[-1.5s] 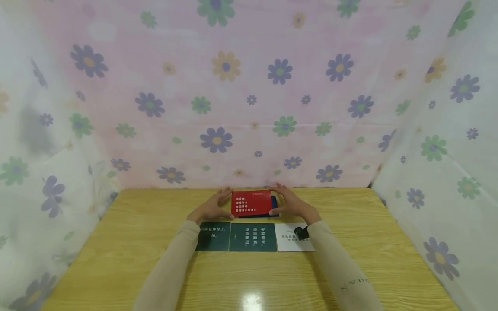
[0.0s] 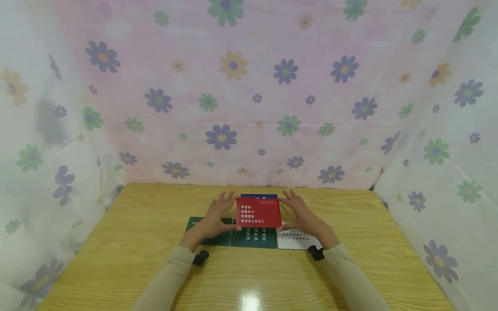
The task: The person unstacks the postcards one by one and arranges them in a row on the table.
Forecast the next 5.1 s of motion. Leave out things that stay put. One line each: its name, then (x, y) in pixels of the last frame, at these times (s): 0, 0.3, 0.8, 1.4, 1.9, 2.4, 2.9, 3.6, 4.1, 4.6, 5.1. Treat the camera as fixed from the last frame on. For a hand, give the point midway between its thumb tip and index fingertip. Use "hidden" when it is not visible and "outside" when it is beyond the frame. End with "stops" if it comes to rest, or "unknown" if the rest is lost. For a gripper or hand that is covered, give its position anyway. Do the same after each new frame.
red postcard: (259, 213) (262, 219) (273, 226) (300, 238) (318, 242) (333, 239) (340, 235) stops
left hand: (235, 211) (239, 217) (250, 225) (278, 234) (294, 238) (310, 237) (318, 235) (318, 235) (318, 235) (318, 235) (304, 232)
right hand: (273, 213) (277, 219) (289, 228) (316, 241) (333, 246) (348, 242) (355, 237) (357, 238) unknown

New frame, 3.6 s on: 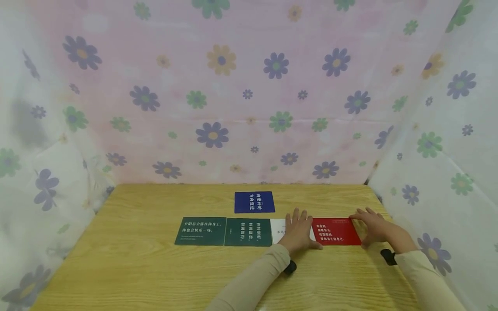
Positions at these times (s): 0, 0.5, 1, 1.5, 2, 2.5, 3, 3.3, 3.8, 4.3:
left hand: (313, 232) (313, 232) (313, 231) (299, 229) (260, 223) (231, 212) (227, 203) (230, 200) (231, 201) unknown

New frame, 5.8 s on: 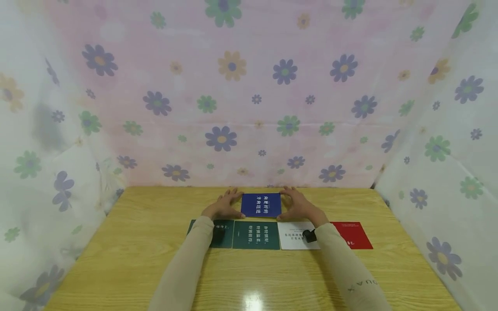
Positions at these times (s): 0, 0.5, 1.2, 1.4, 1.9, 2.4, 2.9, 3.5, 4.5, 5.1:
blue postcard: (261, 205) (258, 203) (250, 213) (248, 214) (240, 217) (230, 222) (222, 228) (210, 233) (182, 237) (165, 234)
left hand: (239, 203) (236, 203) (227, 209) (224, 211) (217, 215) (206, 221) (198, 227) (187, 232) (159, 235) (142, 235)
right hand: (273, 205) (271, 204) (265, 214) (263, 215) (255, 220) (246, 223) (237, 228) (226, 233) (199, 237) (181, 234)

